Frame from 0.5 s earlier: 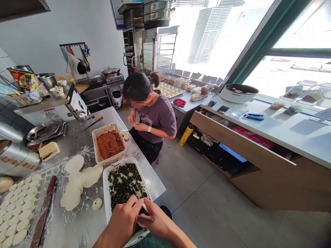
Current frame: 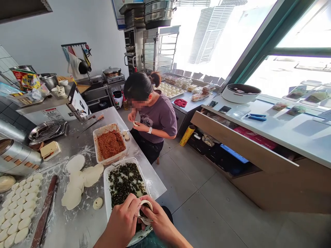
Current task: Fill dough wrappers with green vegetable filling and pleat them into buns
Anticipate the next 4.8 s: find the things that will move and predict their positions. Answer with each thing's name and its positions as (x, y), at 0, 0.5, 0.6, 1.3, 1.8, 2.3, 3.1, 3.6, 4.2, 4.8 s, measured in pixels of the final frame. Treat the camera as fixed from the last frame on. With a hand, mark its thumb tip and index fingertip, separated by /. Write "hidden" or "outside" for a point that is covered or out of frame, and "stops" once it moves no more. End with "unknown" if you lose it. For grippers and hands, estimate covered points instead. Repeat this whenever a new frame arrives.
metal filling spatula: (143, 218) (142, 223) (142, 222) (141, 219) (144, 222) (144, 220) (142, 222) (142, 221) (140, 225) (137, 229)
left hand: (137, 208)/(143, 202) (137, 212)/(143, 210) (138, 213)/(143, 208) (136, 210)/(143, 203) (138, 211)/(143, 206) (137, 209)/(142, 204) (137, 210)/(143, 203) (136, 212)/(143, 201) (135, 215)/(143, 202) (132, 215)/(140, 206)
right hand: (141, 204)/(138, 205) (140, 211)/(139, 213) (140, 213)/(139, 213) (140, 206)/(137, 208) (139, 209)/(138, 211) (140, 203)/(137, 206) (142, 192)/(137, 206) unknown

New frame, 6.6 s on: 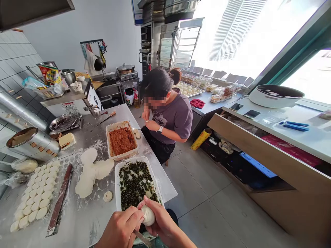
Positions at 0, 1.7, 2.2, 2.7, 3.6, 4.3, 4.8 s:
white pleated bun: (148, 216) (98, 198) (98, 202) stops
round dough wrapper: (88, 174) (88, 174) (87, 176) (87, 178) (145, 214) (197, 218) (177, 228)
metal filling spatula: (141, 238) (90, 197) (81, 182) (90, 186) (126, 209) (137, 210) (138, 217)
left hand: (137, 221)/(145, 218) (91, 195)/(89, 188) (83, 185)/(81, 185) (93, 189)/(93, 188) (136, 212)/(136, 207) (132, 211)/(136, 211) (145, 223)/(142, 224)

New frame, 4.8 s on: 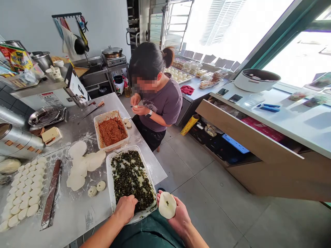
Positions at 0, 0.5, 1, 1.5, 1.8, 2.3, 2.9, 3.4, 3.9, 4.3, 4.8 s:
round dough wrapper: (167, 205) (167, 203) (145, 184) (146, 186) (169, 191) (165, 211) (170, 208) (148, 184) (147, 185) (147, 187) (146, 189)
metal filling spatula: (131, 201) (134, 207) (136, 188) (137, 185) (133, 188) (137, 196) (143, 205) (140, 187) stops
left hand: (138, 204)/(136, 206) (135, 208)/(139, 209) (129, 199)/(139, 187) (128, 198)/(138, 186) (127, 193)/(133, 188) (143, 190)/(142, 185) (144, 204)/(146, 204) (134, 198)/(144, 186) (131, 200)/(142, 190) (131, 197)/(140, 185) (134, 191)/(136, 195)
right hand: (169, 194)/(162, 191) (170, 191)/(163, 190) (149, 173)/(144, 172) (152, 172)/(144, 172) (170, 180)/(162, 174) (165, 200)/(162, 200) (170, 196)/(166, 196) (152, 173)/(147, 172) (152, 173)/(146, 172) (152, 173)/(145, 173) (149, 176)/(143, 175)

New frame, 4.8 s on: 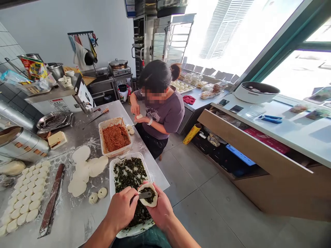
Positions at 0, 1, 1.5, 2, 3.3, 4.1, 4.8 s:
round dough wrapper: (148, 195) (148, 191) (163, 207) (163, 209) (157, 199) (151, 192) (149, 193)
metal filling spatula: (142, 196) (142, 195) (134, 209) (127, 221) (134, 205) (137, 196) (128, 190)
left hand: (136, 197)/(138, 201) (129, 207)/(142, 193) (123, 211)/(126, 216) (125, 224)/(131, 225) (133, 205)/(139, 200) (130, 209)/(140, 196) (121, 204)/(129, 191)
right hand: (152, 182)/(146, 181) (153, 178)/(147, 177) (165, 194)/(159, 195) (164, 197)/(158, 197) (158, 188)/(156, 188) (156, 182)/(151, 181) (153, 182)/(149, 181)

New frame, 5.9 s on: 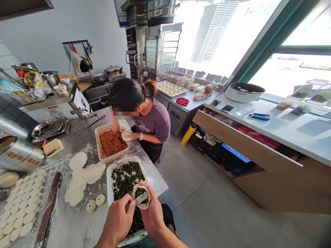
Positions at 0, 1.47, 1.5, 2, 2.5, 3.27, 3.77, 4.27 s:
round dough wrapper: (141, 196) (138, 206) (138, 206) (137, 207) (139, 210) stops
metal filling spatula: (139, 200) (128, 201) (128, 201) (135, 209) (138, 216) (137, 214) (140, 219) (137, 218)
left hand: (133, 202)/(133, 210) (132, 198)/(136, 194) (132, 198)/(137, 194) (130, 201)/(136, 198) (131, 206)/(137, 203) stops
right hand: (147, 186)/(143, 183) (137, 199)/(134, 196) (137, 199)/(134, 197) (133, 201)/(133, 204) (134, 207)/(133, 209) (133, 203)/(133, 205) unknown

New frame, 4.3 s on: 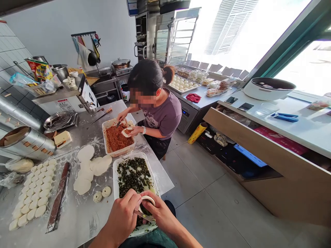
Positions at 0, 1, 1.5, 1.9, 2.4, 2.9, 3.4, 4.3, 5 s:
metal filling spatula: (144, 216) (143, 213) (146, 216) (148, 220) (145, 216) (145, 215) (147, 219) (147, 223) (146, 222)
left hand: (138, 202)/(144, 200) (137, 201)/(142, 197) (138, 204)/(145, 199) (139, 208)/(145, 201) (137, 203)/(143, 200) (139, 205)/(144, 199) (139, 205)/(146, 197) (137, 209)/(146, 201) (135, 210)/(145, 202)
right hand: (143, 198)/(140, 198) (142, 202)/(138, 197) (141, 200)/(139, 203) (141, 208)/(139, 205) (144, 198)/(139, 197) unknown

